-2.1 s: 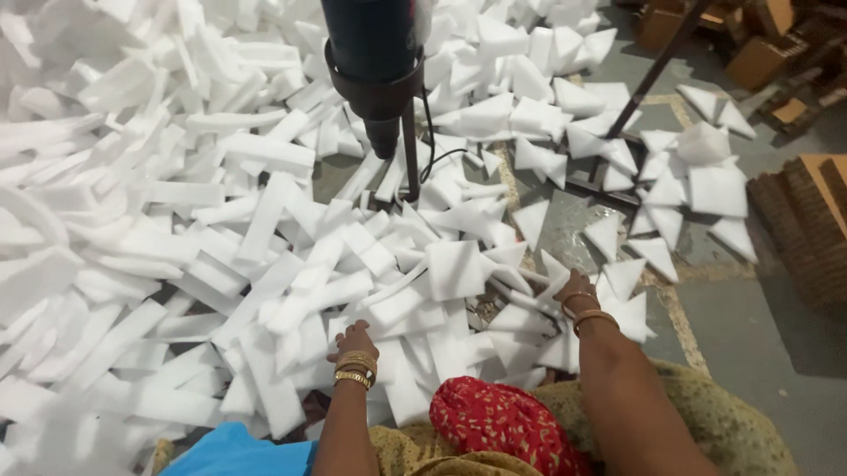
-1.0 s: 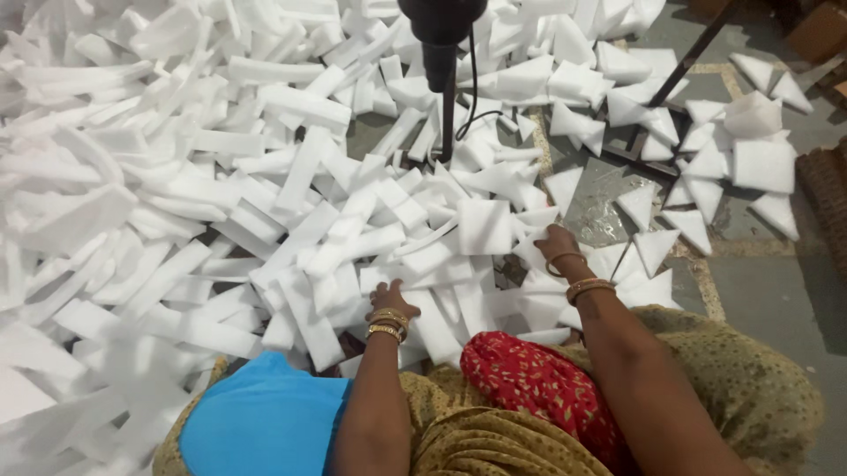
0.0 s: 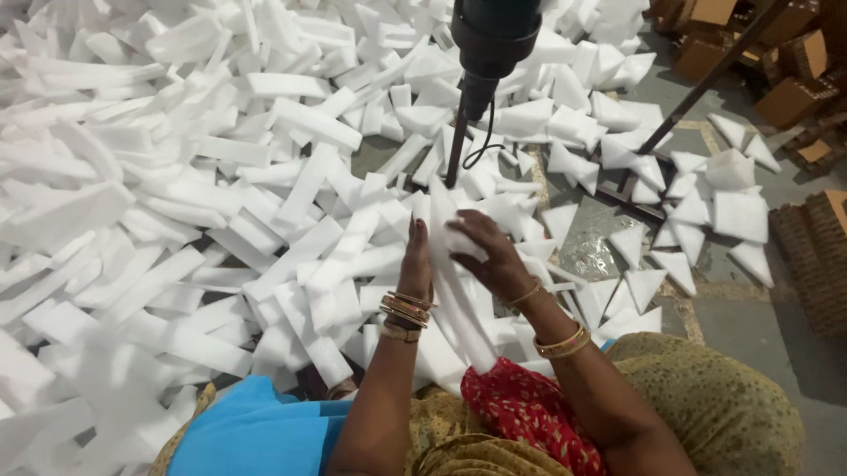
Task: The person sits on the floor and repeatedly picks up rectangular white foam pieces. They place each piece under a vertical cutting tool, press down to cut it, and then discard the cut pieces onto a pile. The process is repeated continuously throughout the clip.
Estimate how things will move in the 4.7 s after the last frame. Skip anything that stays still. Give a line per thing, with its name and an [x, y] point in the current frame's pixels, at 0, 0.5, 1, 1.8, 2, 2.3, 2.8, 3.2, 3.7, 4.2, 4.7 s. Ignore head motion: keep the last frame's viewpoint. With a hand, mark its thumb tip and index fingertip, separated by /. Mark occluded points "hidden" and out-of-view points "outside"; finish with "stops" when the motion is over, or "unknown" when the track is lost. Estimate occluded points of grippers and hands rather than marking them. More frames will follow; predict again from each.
white foam strip: [454, 291] [439, 289] [435, 287] [448, 254] [455, 206] [473, 203] [468, 253] [453, 289] [424, 295] [398, 267] [422, 251]
white foam triangle: [459, 235] [450, 227] [460, 249] [466, 221] [477, 178] [481, 166] [492, 207] [476, 248] [451, 265] [422, 275] [456, 266]
left hand: [419, 226]/[418, 218] [417, 223]/[411, 199] [411, 222]/[408, 196] [423, 186]/[428, 166] [423, 133]/[445, 135] [427, 110]/[454, 116] [436, 170]/[445, 152] [427, 217]/[426, 192] [397, 218]/[405, 193] [387, 223]/[403, 216] [424, 228]/[415, 208]
right hand: [457, 252]/[455, 221] [457, 237]/[460, 201] [466, 244]/[454, 211] [470, 209]/[460, 179] [474, 158]/[463, 137] [478, 139]/[465, 117] [491, 196]/[478, 165] [476, 238]/[465, 201] [450, 257]/[435, 222] [447, 275]/[440, 277] [543, 248]/[543, 238]

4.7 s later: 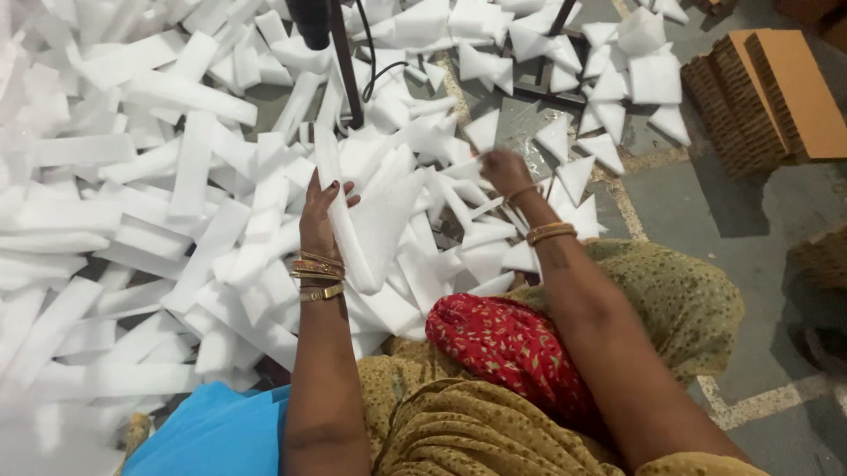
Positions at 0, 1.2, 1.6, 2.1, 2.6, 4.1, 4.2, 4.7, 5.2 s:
white foam strip: [341, 212] [357, 217] [350, 214] [370, 221] [370, 222] [382, 235] [386, 237] [384, 229] [373, 234]
white foam triangle: [384, 218] [391, 234] [387, 234] [405, 240] [404, 239] [424, 245] [425, 245] [420, 244] hidden
white foam triangle: [463, 169] [442, 146] [387, 178] [395, 182] [395, 181] [405, 176] [409, 179] [409, 182] [416, 223]
left hand: [334, 186]/[322, 163] [342, 179]/[338, 167] [337, 183]/[324, 154] [359, 187]/[337, 150] [356, 187]/[342, 150] [347, 184]/[337, 145] [351, 191]/[341, 152] [362, 192]/[350, 152] [369, 192]/[365, 160]
right hand: [477, 173]/[474, 162] [476, 145]/[462, 145] [417, 179]/[402, 149] [405, 182]/[393, 149] [406, 181]/[387, 145] [412, 168]/[384, 127] [412, 173]/[385, 133] [407, 180]/[385, 128] [423, 159]/[403, 122]

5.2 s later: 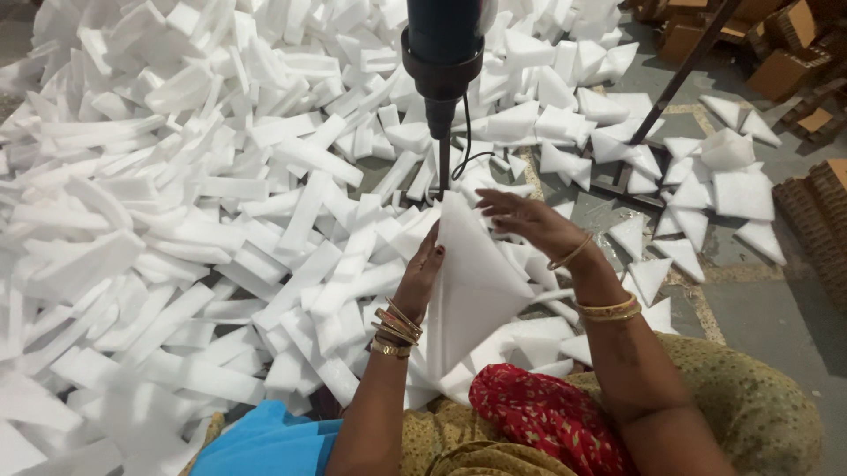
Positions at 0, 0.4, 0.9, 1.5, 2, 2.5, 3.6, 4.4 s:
white foam strip: [439, 284] [455, 302] [467, 236] [480, 273] [479, 278] [474, 270] [446, 238] [473, 273]
white foam triangle: [479, 280] [430, 250] [461, 258] [480, 273] [479, 278] [474, 270] [446, 238] [473, 273]
left hand: [442, 246]/[442, 220] [453, 265]/[483, 245] [428, 249]/[408, 212] [472, 274]/[455, 220] [473, 279]/[455, 225] [465, 268]/[446, 213] [438, 237]/[413, 187] [465, 271]/[450, 218]
right hand: [493, 225]/[480, 193] [498, 229]/[476, 204] [521, 183]/[513, 167] [482, 221]/[470, 206] [481, 223]/[470, 214] [473, 212]/[461, 207] [444, 180]/[428, 171] [470, 216]/[448, 200]

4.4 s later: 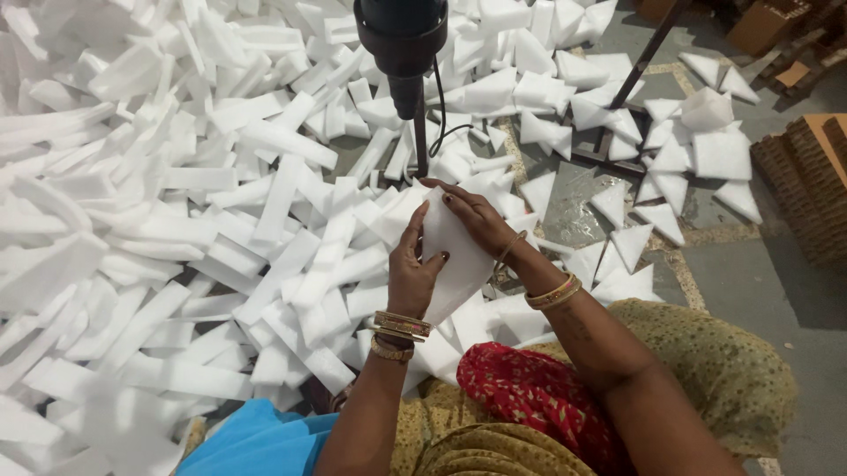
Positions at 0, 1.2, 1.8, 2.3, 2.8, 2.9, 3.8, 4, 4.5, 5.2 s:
white foam strip: [455, 258] [410, 235] [426, 239] [447, 244] [439, 233] [434, 228] [425, 209] [440, 234] [451, 248] [445, 248]
white foam triangle: [455, 258] [410, 235] [426, 239] [447, 244] [439, 233] [434, 228] [425, 209] [440, 234] [451, 248] [445, 248]
left hand: [446, 257]/[428, 202] [370, 225]/[363, 198] [413, 256]/[391, 198] [438, 255]/[421, 203] [427, 241]/[411, 190] [424, 234]/[407, 184] [416, 212]/[397, 162] [435, 238]/[418, 189] [448, 249]/[428, 198] [442, 255]/[428, 199]
right hand: [449, 198]/[425, 182] [426, 249]/[418, 204] [450, 195]/[444, 176] [458, 198]/[448, 185] [447, 183]/[439, 173] [444, 176]/[436, 166] [429, 158]/[412, 137] [442, 190]/[423, 166] [451, 203]/[430, 177] [468, 187]/[445, 177]

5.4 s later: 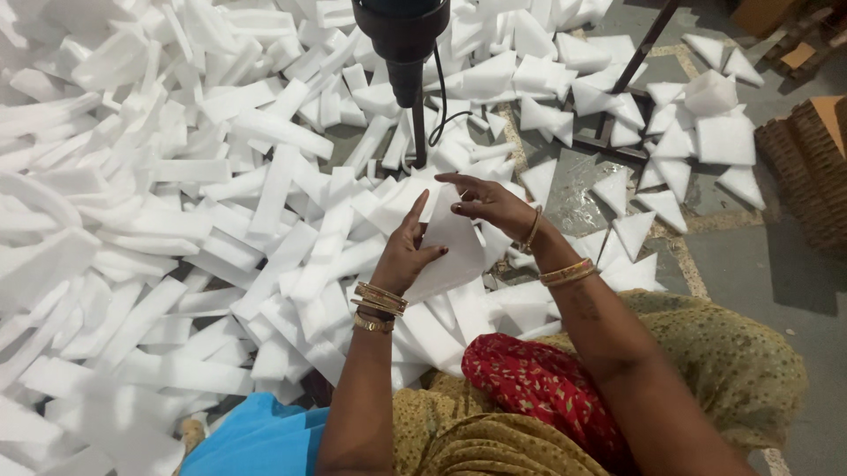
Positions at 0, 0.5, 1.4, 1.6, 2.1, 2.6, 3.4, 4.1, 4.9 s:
white foam strip: hidden hidden [432, 228] [432, 228] [432, 228] [432, 228] [432, 228] [426, 240] [440, 244]
left hand: [444, 252]/[425, 190] [446, 246]/[431, 193] [409, 271]/[394, 243] [409, 285]/[393, 258] [407, 306]/[394, 274] [412, 314]/[400, 284] [440, 268]/[430, 251] [443, 253]/[434, 238] [429, 225]/[428, 206]
right hand: [455, 209]/[441, 181] [466, 196]/[454, 188] [547, 43]/[564, 19] [521, 162]/[525, 137] [513, 232]/[531, 204] [497, 240]/[511, 206] [503, 276]/[498, 269] [503, 290]/[506, 278] [499, 227]/[509, 209]

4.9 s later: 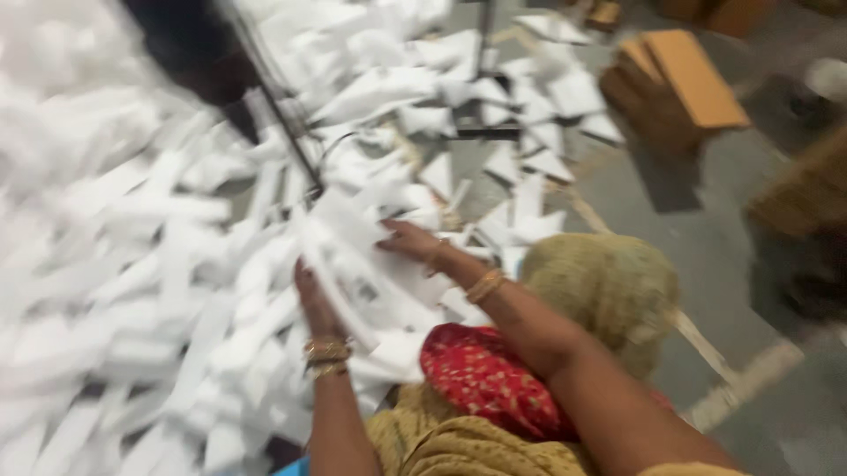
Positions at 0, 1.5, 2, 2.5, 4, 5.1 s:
white foam strip: [337, 284] [306, 330] [334, 318] [327, 311] stops
white foam triangle: hidden [439, 305] [441, 311] [340, 233] [318, 273] [322, 269]
left hand: [313, 276]/[305, 257] [273, 300]/[251, 302] [307, 285]/[300, 279] [283, 288]/[278, 278] [282, 294]/[270, 270] [273, 294]/[270, 266]
right hand: [379, 246]/[383, 222] [441, 274]/[437, 260] [429, 296]/[429, 283] [354, 222]/[359, 215] [328, 266]/[302, 241] [321, 263]/[299, 241]

